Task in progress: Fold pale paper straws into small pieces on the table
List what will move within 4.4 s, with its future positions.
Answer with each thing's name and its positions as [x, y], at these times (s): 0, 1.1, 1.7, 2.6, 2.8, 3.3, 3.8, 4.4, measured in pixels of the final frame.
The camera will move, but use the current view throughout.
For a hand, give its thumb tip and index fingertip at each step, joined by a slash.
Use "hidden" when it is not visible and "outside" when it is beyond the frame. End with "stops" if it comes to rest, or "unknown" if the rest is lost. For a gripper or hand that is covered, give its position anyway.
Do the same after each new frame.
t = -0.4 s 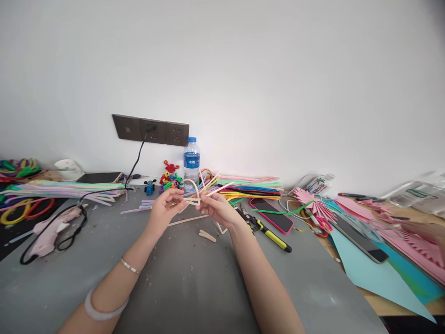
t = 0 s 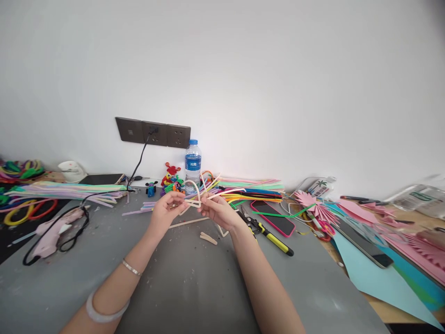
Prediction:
pale bent straw: [196, 189] [193, 196] [193, 194] [198, 195] [197, 193] [197, 199] [200, 200] [201, 198]
pale bent straw: [221, 192] [222, 196] [220, 201] [214, 204] [217, 199] [210, 203] [214, 203] [214, 200]
left hand: [189, 203]/[184, 198] [193, 211]/[189, 213] [193, 220]/[189, 222] [192, 218]/[188, 220] [191, 217]/[187, 219] [192, 219]/[189, 222] [191, 218]/[187, 221] [193, 217]/[190, 218]
right hand: [201, 200]/[203, 202] [202, 215]/[202, 213] [205, 226]/[203, 222] [203, 231]/[200, 227] [203, 229]/[201, 224] [203, 233]/[201, 229] [202, 232]/[201, 225] [203, 228]/[203, 221]

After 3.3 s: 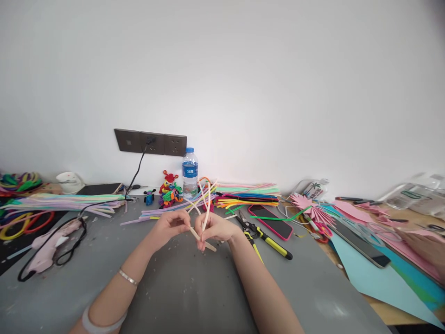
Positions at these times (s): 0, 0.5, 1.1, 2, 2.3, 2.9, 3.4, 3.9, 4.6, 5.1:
pale bent straw: [194, 207] [196, 208] [198, 206] [195, 215] [182, 214] stops
pale bent straw: [208, 210] [212, 209] [212, 207] [218, 201] [225, 196] [213, 180] [214, 189] hidden hidden [220, 218]
pale bent straw: [185, 230] [185, 230] [185, 230] [185, 230] [185, 230] [200, 221] [195, 211] [192, 213] [209, 201] [214, 202]
left hand: [191, 226]/[187, 229] [190, 225]/[186, 228] [191, 224]/[189, 225] [202, 244]/[204, 245] [191, 223]/[191, 231] [182, 219]/[180, 224] [171, 206]/[162, 215] [184, 214]/[183, 220] [186, 214]/[187, 221] [185, 214]/[182, 222]
right hand: [201, 240]/[199, 236] [200, 239]/[199, 232] [201, 235]/[201, 228] [212, 213]/[213, 215] [210, 202]/[212, 203] [210, 203]/[209, 195] [220, 196]/[221, 184] [195, 217]/[192, 208] [197, 210]/[194, 208] [205, 202]/[201, 207]

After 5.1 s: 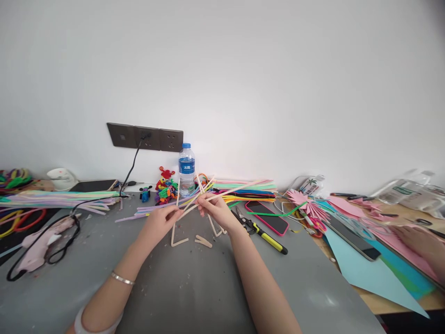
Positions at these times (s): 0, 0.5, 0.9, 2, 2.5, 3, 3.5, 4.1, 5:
pale bent straw: [176, 208] [176, 208] [178, 210] [189, 175] [193, 181] [178, 177] [173, 188] stops
pale bent straw: [209, 198] [208, 192] [207, 193] [201, 205] [205, 199] [206, 197] [217, 201] [225, 200] [224, 198]
left hand: [181, 211]/[178, 218] [178, 222]/[167, 231] [177, 225]/[172, 229] [186, 211]/[188, 214] [194, 220]/[192, 219] [189, 215]/[190, 217] [187, 212]/[182, 213] stops
right hand: [200, 199]/[197, 203] [219, 185]/[214, 189] [216, 186]/[215, 190] [195, 201]/[195, 208] [198, 201]/[199, 213] [201, 195]/[197, 204] [195, 203]/[199, 204] [189, 207]/[196, 210] [188, 210]/[193, 212]

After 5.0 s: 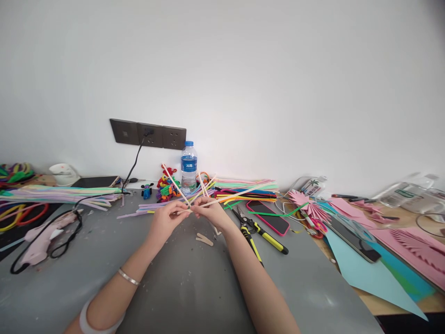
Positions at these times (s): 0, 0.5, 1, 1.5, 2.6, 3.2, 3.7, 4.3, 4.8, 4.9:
pale bent straw: [177, 186] [178, 188] [181, 191] [184, 191] [189, 198] [192, 204] stops
pale bent straw: [228, 197] [228, 196] [232, 199] [229, 198] [227, 199] [217, 209] [208, 206] [207, 205] [200, 196] [200, 193]
left hand: [189, 212]/[187, 211] [189, 212]/[188, 213] [193, 215]/[192, 218] [193, 218]/[192, 217] [195, 223]/[196, 227] [197, 238]/[197, 240] [196, 236]/[196, 239] [196, 236]/[197, 238] [196, 228]/[194, 231] [197, 230]/[195, 233]
right hand: [190, 208]/[195, 210] [190, 211]/[195, 211] [196, 218]/[197, 216] [196, 217]/[201, 216] [200, 225]/[198, 223] [204, 241]/[200, 236] [202, 238]/[199, 237] [202, 239]/[199, 237] [198, 220]/[196, 220] [196, 216]/[197, 216]

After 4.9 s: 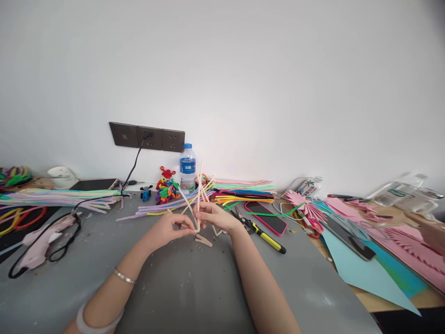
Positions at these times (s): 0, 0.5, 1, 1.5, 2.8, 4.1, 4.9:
pale bent straw: [189, 206] [197, 193] [204, 196] [207, 197] [205, 194] [211, 194] [198, 191]
pale bent straw: [199, 195] [207, 201] [216, 186] [210, 186] [208, 194] [215, 185] [201, 191]
left hand: [196, 231]/[194, 234] [199, 242]/[201, 244] [186, 217]/[188, 213] [189, 228]/[186, 233] [177, 207]/[175, 208] [175, 209]/[171, 220] [192, 221]/[189, 224]
right hand: [195, 217]/[196, 218] [199, 217]/[202, 220] [211, 188]/[210, 199] [205, 191]/[205, 204] [201, 196]/[202, 202] [211, 189]/[202, 194] [196, 200]/[191, 203]

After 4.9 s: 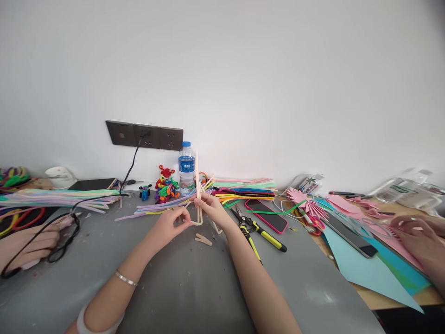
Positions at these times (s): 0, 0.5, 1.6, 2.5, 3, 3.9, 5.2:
left hand: [191, 220]/[188, 223] [186, 217]/[186, 210] [192, 214]/[190, 217] [189, 216]/[187, 218] [187, 214]/[187, 216] [190, 216]/[187, 218] [189, 213]/[182, 222]
right hand: [195, 199]/[190, 201] [201, 193]/[198, 193] [195, 198]/[196, 205] [187, 208]/[187, 205] [186, 204]/[190, 206] [189, 204]/[190, 207] [187, 210]/[190, 211]

